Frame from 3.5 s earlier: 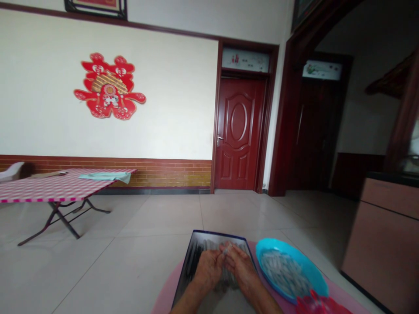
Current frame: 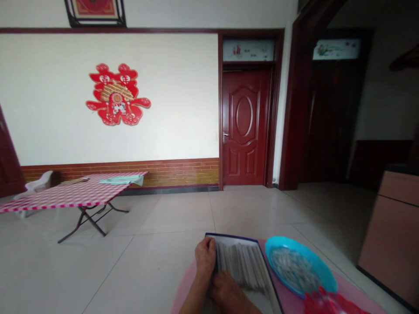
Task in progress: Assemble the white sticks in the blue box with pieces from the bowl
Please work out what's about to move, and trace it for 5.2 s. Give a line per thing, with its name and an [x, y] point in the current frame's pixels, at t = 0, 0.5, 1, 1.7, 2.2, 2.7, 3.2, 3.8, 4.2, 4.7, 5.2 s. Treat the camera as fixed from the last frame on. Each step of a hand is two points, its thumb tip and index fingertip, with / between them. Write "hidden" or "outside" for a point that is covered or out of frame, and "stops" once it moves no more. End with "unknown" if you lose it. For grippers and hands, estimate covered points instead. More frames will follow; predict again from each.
translucent white pen barrel: hidden hidden hidden hidden hidden hidden [223, 245] [231, 249] [214, 241] [209, 242] [210, 242]
left hand: [212, 239]/[216, 243] [209, 236]/[213, 239] [213, 240]/[216, 241] [213, 241]/[216, 241] [216, 248]/[220, 248] unknown

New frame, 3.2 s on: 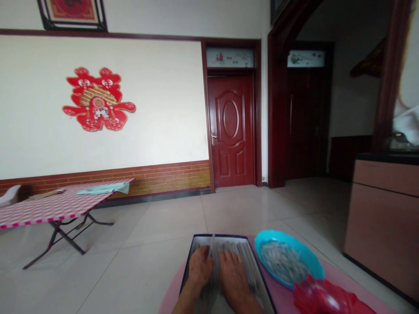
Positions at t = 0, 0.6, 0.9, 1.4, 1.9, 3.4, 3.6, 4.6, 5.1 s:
translucent white pen barrel: [212, 246] [219, 248] [201, 242] [196, 244] [197, 243] [212, 251] [211, 250] [204, 246] [209, 258]
thin black pen refill: hidden hidden hidden hidden [208, 257] [227, 243] [226, 242] hidden hidden
left hand: [207, 259]/[210, 247] [216, 252]/[222, 243] [201, 240]/[204, 231] [198, 239]/[199, 233] [198, 240]/[199, 234] [219, 250]/[225, 245] [219, 250]/[224, 244] [210, 242]/[213, 238] [218, 248]/[222, 248]
right hand: [226, 263]/[218, 256] [226, 243]/[224, 240] [215, 266]/[211, 269] [209, 285]/[204, 289] [206, 285]/[201, 287] [239, 237]/[237, 237] [235, 238]/[232, 239] [218, 271]/[212, 271] [310, 281]/[300, 285]

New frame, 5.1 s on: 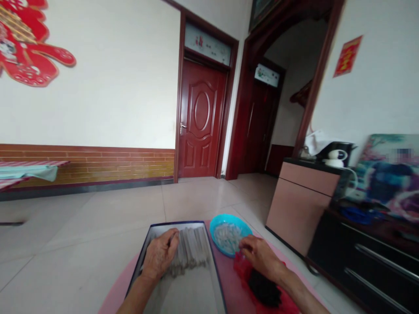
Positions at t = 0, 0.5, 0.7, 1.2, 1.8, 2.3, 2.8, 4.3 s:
small black pen tip: hidden hidden hidden hidden hidden [187, 230] [178, 231] [181, 234]
right hand: [246, 248]/[240, 252] [257, 270]/[254, 272] [260, 274]/[253, 273] [261, 283]/[251, 282] [256, 276]/[253, 280] [189, 232]/[186, 228] [181, 233]/[177, 228] [183, 231]/[182, 229]

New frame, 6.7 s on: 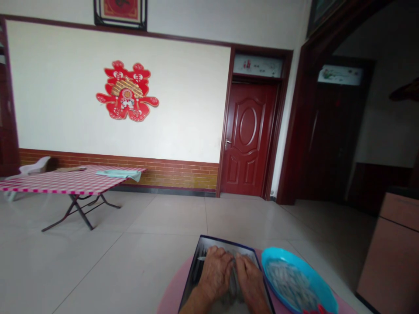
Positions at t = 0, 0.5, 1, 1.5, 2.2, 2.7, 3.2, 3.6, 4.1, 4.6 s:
translucent white pen barrel: [217, 259] [217, 260] [214, 256] [218, 247] [218, 256] [222, 258] stops
left hand: [229, 263]/[234, 264] [230, 262]/[233, 264] [218, 247]/[221, 257] [219, 248]/[218, 238] [219, 258]/[225, 251] [224, 259]/[227, 258] [223, 259]/[230, 249] [225, 260]/[232, 249] [226, 263]/[234, 252] [224, 260]/[230, 257]
right hand: [238, 257]/[232, 263] [237, 255]/[232, 264] [242, 252]/[238, 265] [219, 270]/[214, 280] [301, 281]/[292, 277] [299, 285]/[295, 282] unknown

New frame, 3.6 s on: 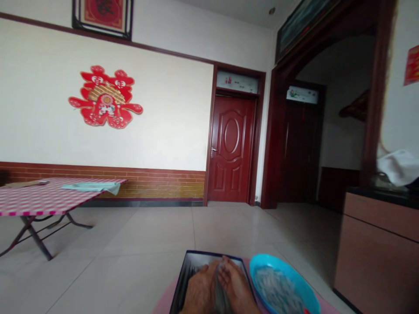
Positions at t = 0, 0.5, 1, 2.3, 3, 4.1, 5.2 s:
left hand: [213, 275]/[220, 261] [214, 279]/[222, 264] [212, 276]/[218, 271] [218, 267]/[217, 287] [217, 270]/[221, 282] outside [196, 283]/[197, 282]
right hand: [223, 260]/[224, 256] [226, 260]/[227, 258] [223, 263]/[222, 259] [222, 260]/[218, 257] [222, 261]/[219, 258] [231, 254]/[226, 254] [228, 260]/[224, 257]

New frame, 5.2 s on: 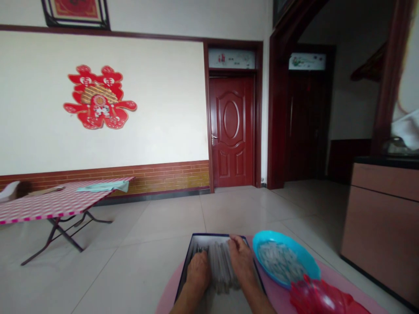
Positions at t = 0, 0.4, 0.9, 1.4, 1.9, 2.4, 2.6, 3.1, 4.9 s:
translucent white pen barrel: hidden hidden hidden hidden hidden hidden [216, 246] [218, 251] [198, 240]
left hand: [203, 262]/[205, 260] [204, 255]/[205, 256] [204, 254]/[205, 255] [205, 254]/[206, 257] [206, 255]/[207, 257] [206, 254]/[207, 257] [207, 250]/[209, 250] [206, 244]/[210, 241] [198, 238]/[199, 231]
right hand: [230, 240]/[227, 238] [220, 263]/[217, 254] [223, 262]/[219, 252] [230, 254]/[227, 247] [233, 257]/[231, 246] [233, 251]/[230, 249] [226, 246]/[222, 246] [227, 238]/[220, 242] [206, 277]/[200, 279]

